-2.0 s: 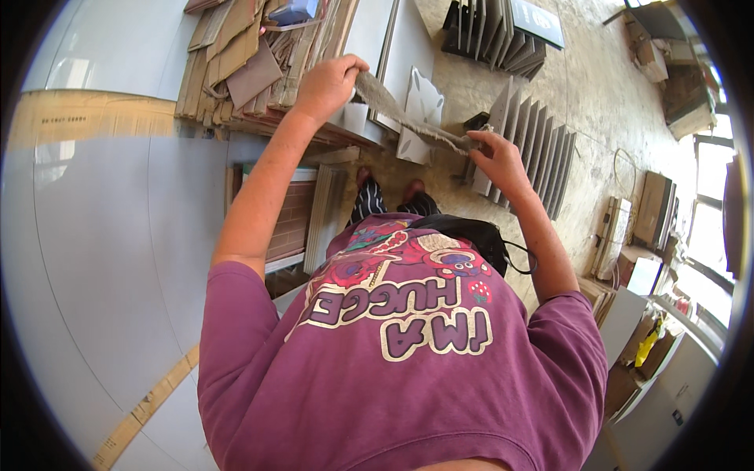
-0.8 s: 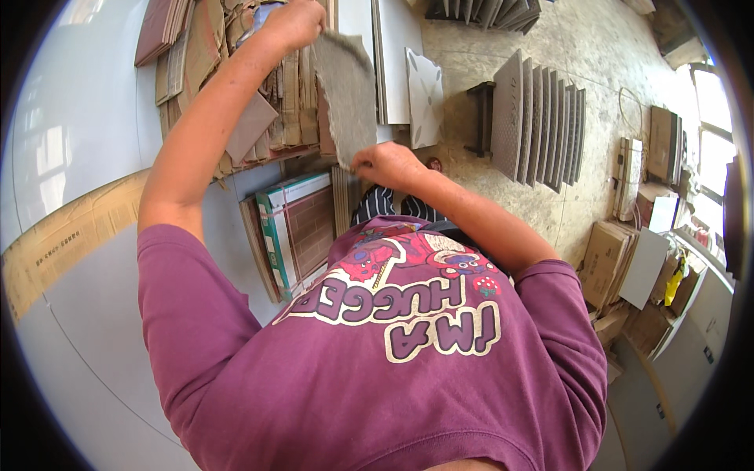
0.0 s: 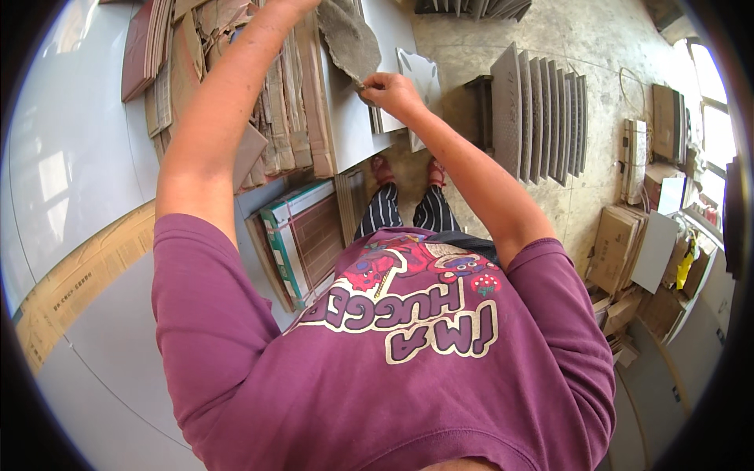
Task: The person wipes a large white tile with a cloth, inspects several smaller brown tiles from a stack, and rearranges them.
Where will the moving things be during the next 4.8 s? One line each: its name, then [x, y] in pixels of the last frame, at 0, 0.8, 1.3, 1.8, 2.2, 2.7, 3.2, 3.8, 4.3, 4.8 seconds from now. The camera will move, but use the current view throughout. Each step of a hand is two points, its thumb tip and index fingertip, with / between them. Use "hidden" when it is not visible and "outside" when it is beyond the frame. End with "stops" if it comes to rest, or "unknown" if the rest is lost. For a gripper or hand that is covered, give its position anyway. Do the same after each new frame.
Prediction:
grey cloth rag: [350, 41] [348, 99] [368, 140] [415, 110] [443, 80] [402, 77] [406, 112] [404, 91] [410, 138] [429, 72]
left hand: outside [324, 44]/[326, 43] [354, 92]/[357, 92] [425, 58]/[428, 58] [409, 9]/[413, 10] [370, 46]/[373, 47] [401, 66]/[403, 70] [381, 71]/[381, 72] [401, 109]/[404, 111] [385, 27]/[385, 27]
right hand: [366, 96]/[366, 89] [359, 163]/[355, 153] [391, 184]/[387, 176] [455, 133]/[454, 126] [474, 96]/[472, 90] [415, 126]/[415, 123] [438, 162]/[436, 159] [421, 132]/[421, 129] [424, 167]/[424, 166] [438, 85]/[439, 82]

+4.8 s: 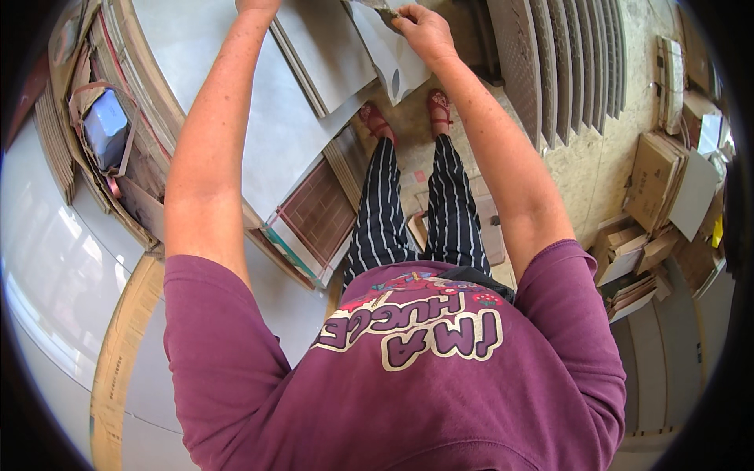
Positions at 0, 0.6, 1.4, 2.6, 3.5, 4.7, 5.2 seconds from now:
grey cloth rag: [377, 6] [399, 69] [387, 18] [406, 24] [409, 8] [402, 7] [407, 12]
left hand: outside [370, 55]/[376, 55] [371, 31]/[369, 25] [403, 47]/[393, 38] [406, 12]/outside [399, 13]/[384, 3] [388, 8]/outside
right hand: [396, 21]/[400, 14] [421, 96]/[424, 94] [408, 52]/[410, 50] [414, 52]/[417, 53] [418, 27]/[421, 27] [411, 32]/[415, 30] [417, 38]/[421, 37]

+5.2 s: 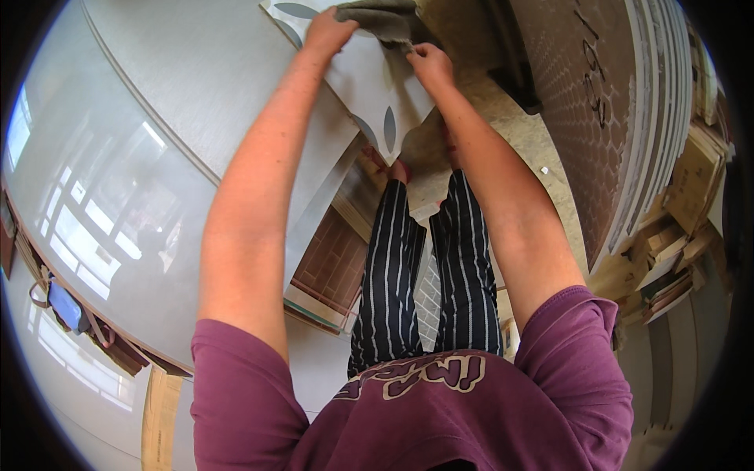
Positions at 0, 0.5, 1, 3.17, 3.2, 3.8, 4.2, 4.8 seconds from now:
grey cloth rag: [383, 20] [326, 49] [421, 78] [435, 114] [435, 115] [413, 183] [425, 292] [354, 430]
left hand: [351, 23]/[338, 10] [297, 89]/[282, 80] [385, 97]/[383, 87] [382, 137]/[382, 132] [378, 138]/[378, 133] [319, 234]/[329, 224] [338, 324]/[334, 304] [366, 420]/[351, 400]
right hand: [406, 54]/[411, 51] [355, 133]/[355, 123] [447, 109]/[450, 105] [480, 135]/[482, 129] [481, 136]/[483, 130] [501, 180]/[502, 165] [585, 258]/[583, 224] [416, 464]/[411, 458]

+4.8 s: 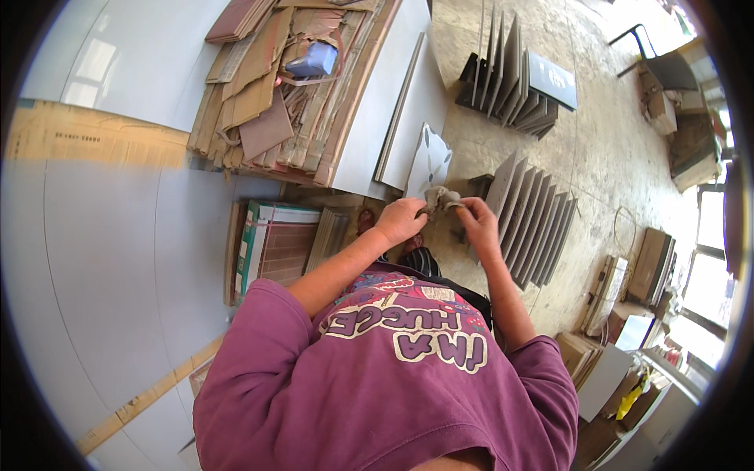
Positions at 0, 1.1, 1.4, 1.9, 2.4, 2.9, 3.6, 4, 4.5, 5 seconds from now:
grey cloth rag: [439, 200] [396, 215] [397, 213] [382, 193] [321, 113] [321, 111] [333, 119] stops
left hand: [425, 216]/[421, 210] [400, 220]/[393, 218] [403, 225]/[393, 222] [383, 205]/[376, 196] [301, 177]/[282, 156] [240, 162]/[221, 151] [241, 155]/[228, 144] [238, 156]/[225, 144] stops
right hand: [460, 208]/[460, 204] [409, 236]/[401, 204] [409, 228]/[405, 200] [396, 202]/[396, 182] [337, 121]/[335, 94] [338, 123]/[334, 113] [337, 117]/[341, 105] stops

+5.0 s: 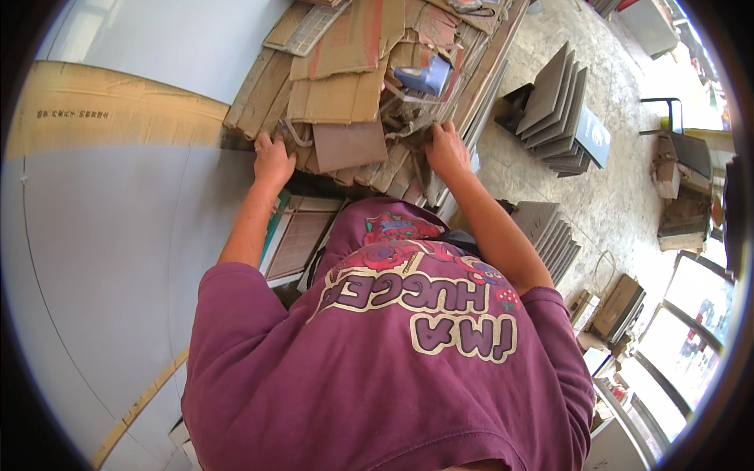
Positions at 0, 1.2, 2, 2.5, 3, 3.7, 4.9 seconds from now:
left hand: [293, 155]/[279, 137] [292, 78]/[282, 73] outside/[314, 6] outside/[312, 6] outside/[310, 4] outside outside

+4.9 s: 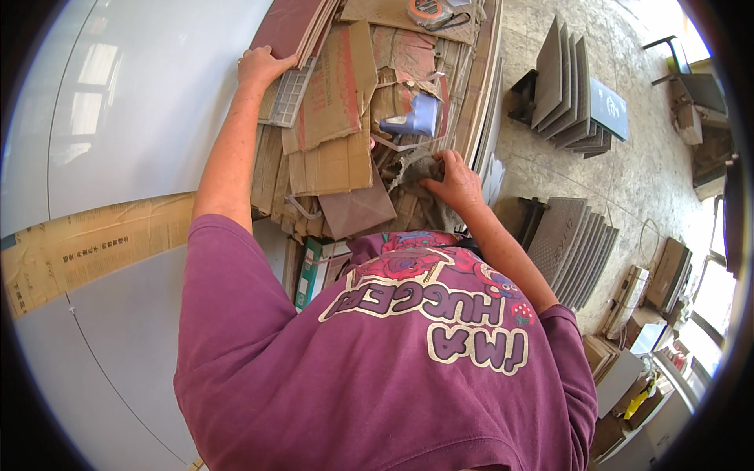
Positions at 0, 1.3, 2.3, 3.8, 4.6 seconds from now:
reddish-brown rectangular tile: [286, 24] [289, 34] [291, 113] [325, 210] [340, 208]
left hand: [296, 59]/[269, 55] [274, 65]/[275, 68] [267, 165]/[268, 150] [310, 257]/[311, 244] [333, 256]/[331, 238]

